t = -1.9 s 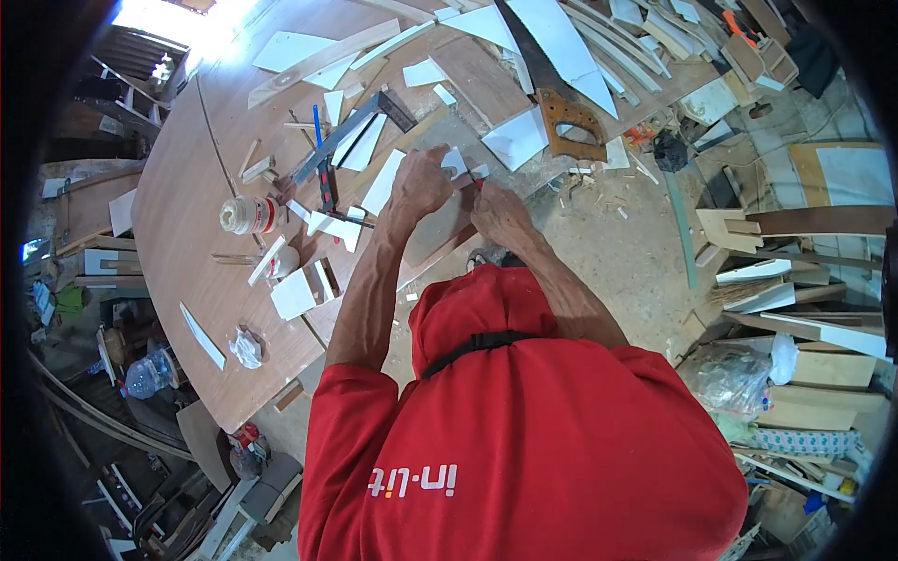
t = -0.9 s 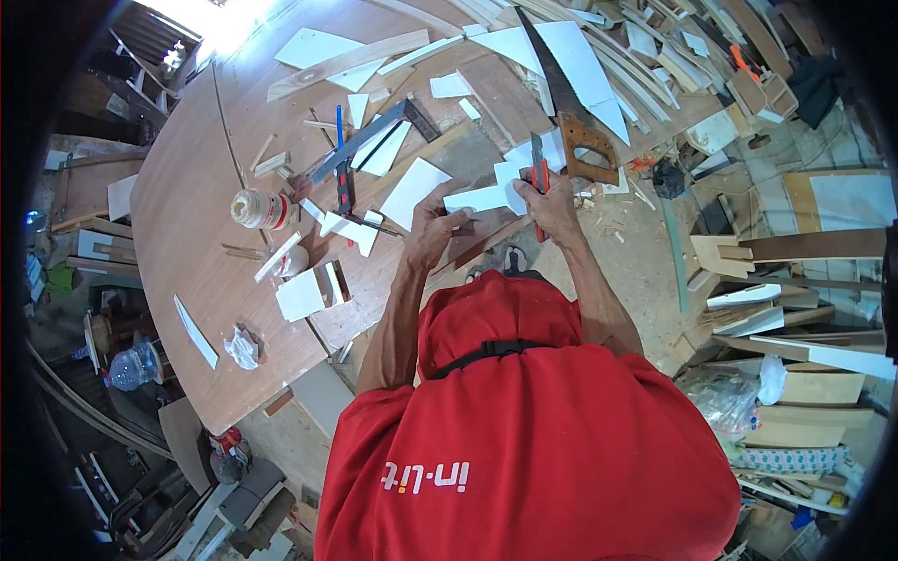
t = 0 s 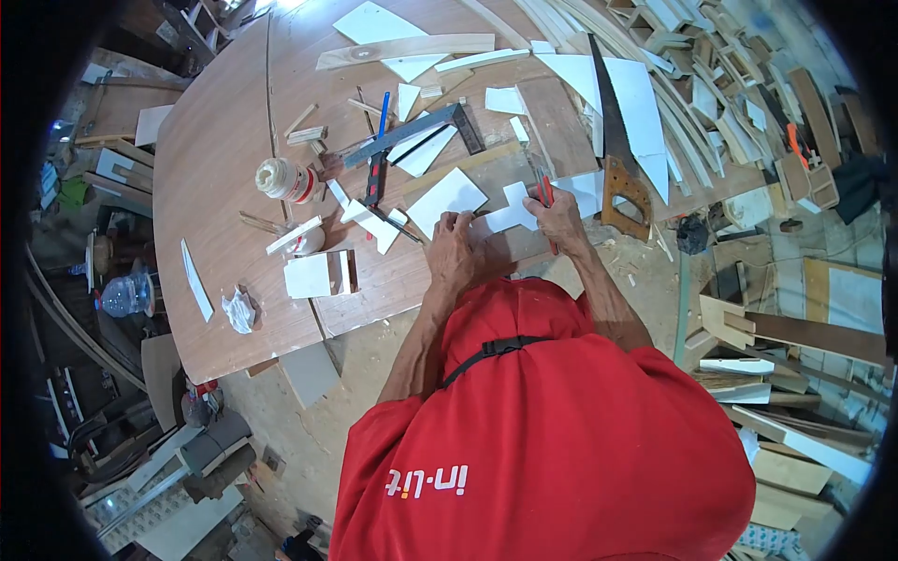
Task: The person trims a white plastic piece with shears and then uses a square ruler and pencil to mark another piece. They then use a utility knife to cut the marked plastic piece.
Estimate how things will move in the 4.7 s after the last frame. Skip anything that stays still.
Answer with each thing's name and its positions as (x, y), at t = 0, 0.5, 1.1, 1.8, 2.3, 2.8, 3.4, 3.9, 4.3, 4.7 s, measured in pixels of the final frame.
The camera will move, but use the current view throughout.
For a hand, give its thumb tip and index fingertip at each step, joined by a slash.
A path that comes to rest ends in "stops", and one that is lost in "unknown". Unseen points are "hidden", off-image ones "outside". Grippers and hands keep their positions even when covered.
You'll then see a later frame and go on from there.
red utility knife: (544, 191) (537, 174) (507, 150) (531, 159) stops
notched T-shaped white plastic piece: (507, 216) (507, 206) (503, 210) (503, 209) (514, 205) (513, 207) (517, 195) (509, 178) (472, 192) (474, 197)
wide white plastic panel: (446, 201) (446, 201) (454, 193) (451, 184) (476, 200) (480, 206) (455, 205) (478, 201) (462, 185) (462, 185)
left hand: (485, 241)/(471, 217) (492, 235)/(476, 210) (453, 224)/(425, 186) (457, 216)/(417, 167) (491, 230)/(445, 194) (491, 237)/(448, 198) (471, 228)/(424, 203) (482, 228)/(447, 192) (488, 214)/(487, 215) (482, 214)/(481, 208)
right hand: (526, 201)/(529, 199) (521, 187)/(528, 180) (513, 168)/(519, 150) (526, 217)/(528, 199) (527, 218)/(526, 201) (526, 214)/(521, 173) (532, 205)/(539, 186) (524, 192)/(530, 189) (502, 205)/(507, 198) (512, 180)/(504, 187)

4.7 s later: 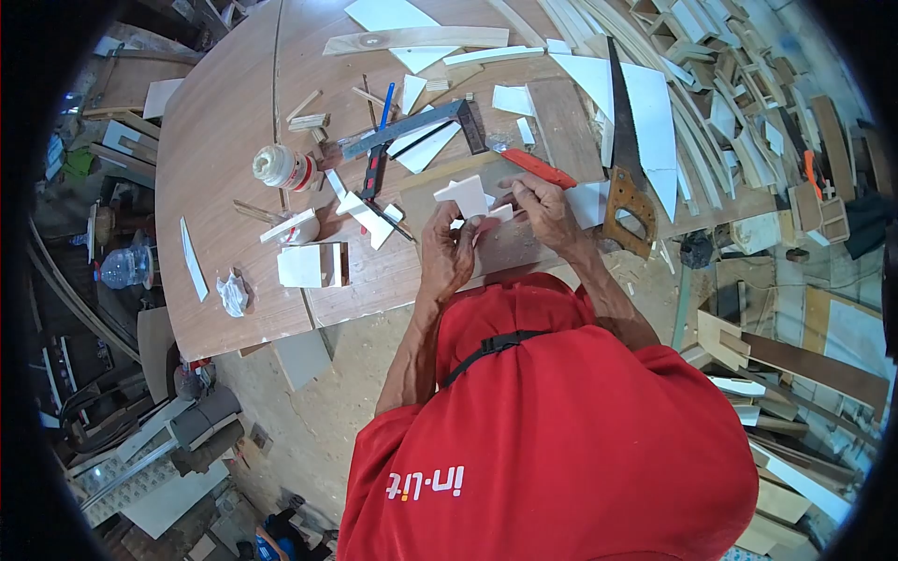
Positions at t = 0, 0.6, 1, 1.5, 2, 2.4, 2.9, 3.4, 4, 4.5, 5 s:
notched T-shaped white plastic piece: (471, 201) (467, 213) (465, 218) (410, 229) (405, 234) (414, 234) (417, 227) (428, 204) (450, 207) (409, 216) (399, 234)
narrow rectangular white plastic piece: (512, 100) (512, 100) (512, 100) (512, 100) (512, 100) (507, 98) (511, 59) (494, 197) (498, 202) (515, 212) (512, 187)
left hand: (477, 220)/(476, 213) (477, 223)/(478, 212) (468, 227)/(476, 215) (424, 238)/(415, 220) (422, 242)/(411, 227) (424, 246)/(419, 229) (435, 239)/(433, 226) (440, 212)/(444, 211) (464, 218)/(467, 213) (421, 226)/(425, 220) (410, 241)/(414, 234)
right hand: (511, 187)/(503, 193) (509, 191)/(501, 201) (486, 209)/(486, 210) (503, 178)/(511, 174) (533, 141)/(531, 132) (522, 107)/(509, 78) (503, 66)/(514, 47) (484, 188)/(484, 163) (495, 219)/(499, 175) (511, 209)/(512, 216) (511, 198)/(517, 189)

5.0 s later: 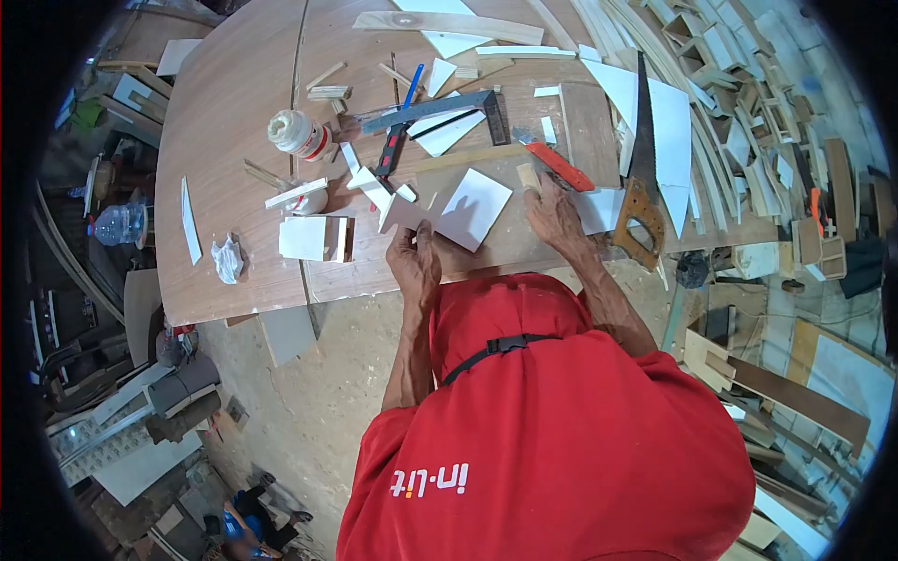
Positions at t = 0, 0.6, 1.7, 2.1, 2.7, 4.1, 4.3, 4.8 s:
notched T-shaped white plastic piece: (411, 215) (397, 245) (405, 251) (407, 250) (417, 231) (492, 245) stops
narrow rectangular white plastic piece: (530, 182) (483, 208) (479, 210) (476, 212) (498, 216) (511, 228) stops
left hand: (424, 223)/(428, 216) (414, 248)/(416, 240) (418, 250)/(419, 243) (419, 250)/(418, 242) (431, 237)/(430, 225) (501, 240)/(488, 205) (501, 239)/(490, 204) (493, 225)/(484, 202)
right hand: (529, 194)/(534, 186) (502, 223)/(488, 177) (495, 209)/(503, 165) (490, 219)/(496, 176) (492, 190)/(496, 188) (510, 217)/(509, 200) (510, 218)/(508, 200) (508, 212)/(500, 194)

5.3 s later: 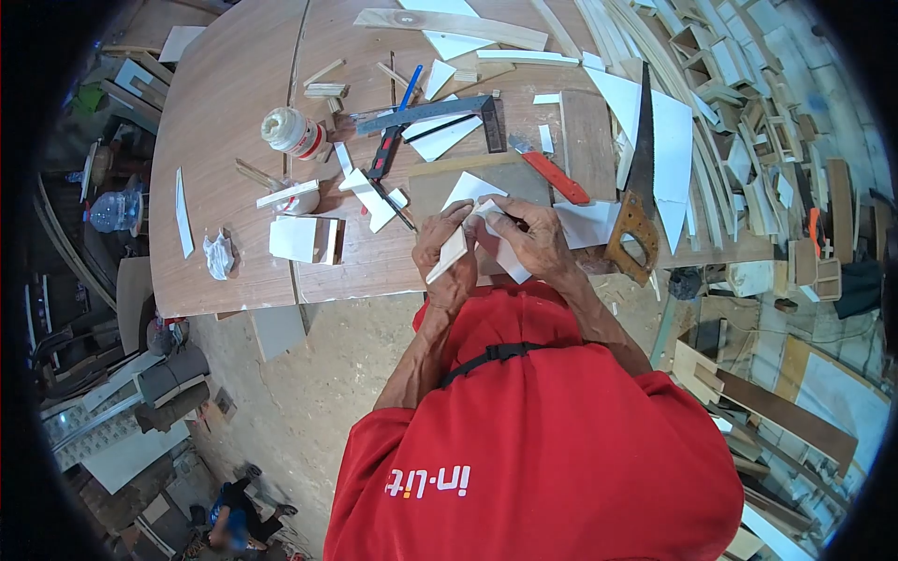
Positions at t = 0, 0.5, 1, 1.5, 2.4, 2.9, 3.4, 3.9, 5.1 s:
notched T-shaped white plastic piece: (453, 247) (428, 240) (433, 242) (431, 220) (447, 236) (432, 249) (371, 275) (348, 275) (362, 231)
narrow rectangular white plastic piece: (504, 244) (489, 232) (489, 238) (500, 235) (502, 264) (484, 285) (425, 307) (395, 315) (422, 286)
black pencil: (393, 206) (393, 206) (393, 206) (393, 206) (393, 206) (393, 206) (382, 202) (437, 209) (478, 263)
left hand: (474, 223)/(470, 208) (451, 211)/(450, 201) (457, 215)/(455, 203) (455, 214)/(460, 201) (466, 240)/(476, 222) (455, 254)/(462, 239) (394, 278)/(403, 265) (363, 290)/(376, 272) (386, 246)/(401, 226)
right hand: (493, 219)/(490, 200) (511, 194)/(507, 190) (486, 223)/(486, 217) (502, 215)/(498, 205) (499, 239)/(496, 227) (479, 265)/(476, 248) (398, 213)/(405, 204) (417, 232)/(426, 226) (422, 248)/(420, 251)

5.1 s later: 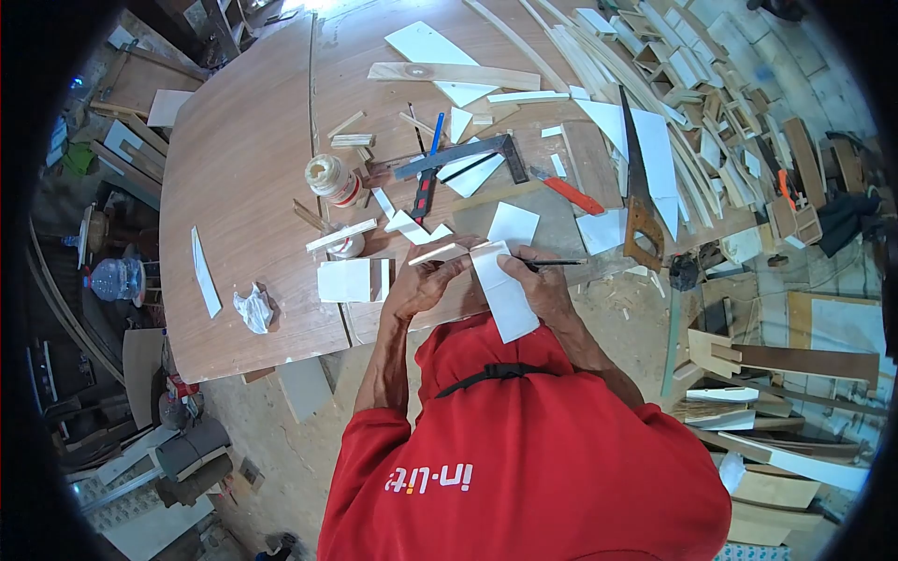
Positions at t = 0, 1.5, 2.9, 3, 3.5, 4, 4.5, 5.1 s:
notched T-shaped white plastic piece: (443, 252) hidden (474, 286) (474, 285) (471, 285) (475, 282) (491, 284) (504, 291)
narrow rectangular white plastic piece: (505, 292) (519, 325) (516, 328) (515, 328) (513, 327) (515, 325) (548, 234) (533, 247)
black pencil: (551, 262) (568, 311) (573, 298) (572, 297) (570, 295) (568, 318) (599, 244) (584, 251)
right hand: (503, 258)/(496, 264) (524, 300)/(517, 300) (541, 292)/(538, 285) (538, 291)/(535, 285) (539, 289)/(533, 283) (536, 308)/(532, 314) (561, 225)/(551, 229) (546, 239)/(537, 245)

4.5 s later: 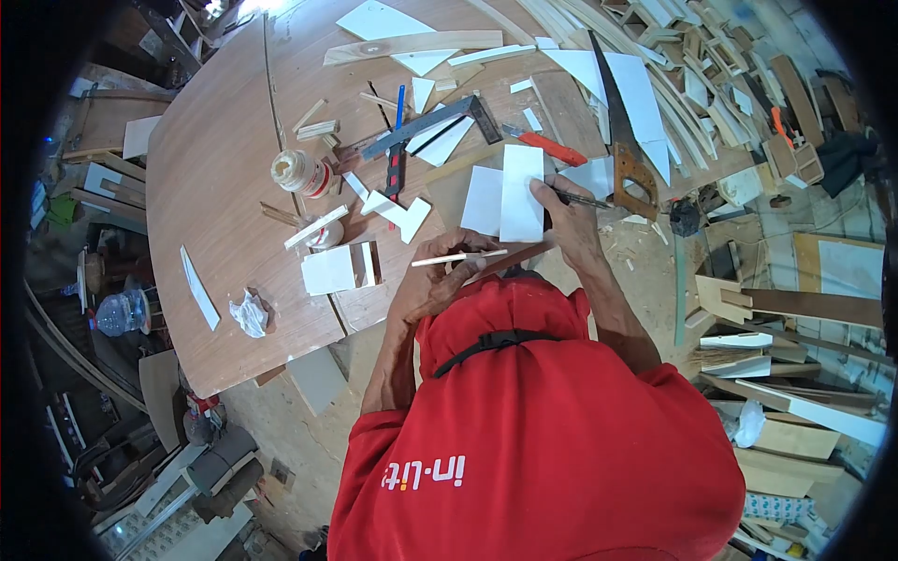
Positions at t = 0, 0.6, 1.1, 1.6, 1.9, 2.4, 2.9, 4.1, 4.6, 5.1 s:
notched T-shaped white plastic piece: (459, 257) (475, 262) (460, 220) (455, 187) (440, 175) stops
wide white plastic panel: (483, 201) (483, 201) (483, 201) (483, 201) (483, 201) (498, 193) (501, 180) (412, 204) stops
narrow rectangular white plastic piece: (522, 194) (508, 209) (531, 201) (535, 211) (532, 206) (534, 202) (516, 207) (416, 266) (431, 248) (411, 269)
black pencil: (578, 198) (561, 206) (571, 210) (564, 217) (564, 212) (562, 207) (549, 201) (465, 209) (473, 193) (445, 161)
left hand: (482, 263)/(484, 252) (498, 272)/(495, 245) (474, 244)/(469, 228) (442, 206)/(443, 193) (441, 203)/(433, 175) (495, 223)/(470, 187) (511, 204)/(502, 194) (407, 266)/(412, 261) (421, 249)/(430, 245) (397, 270)/(408, 266)
right hand: (534, 181)/(526, 187) (520, 198)/(513, 206) (540, 197)/(537, 203) (545, 206)/(546, 211) (544, 201)/(544, 207) (543, 195)/(544, 199) (528, 189)/(525, 192) (444, 201)/(446, 173) (466, 199)/(483, 208) (436, 186)/(447, 185)

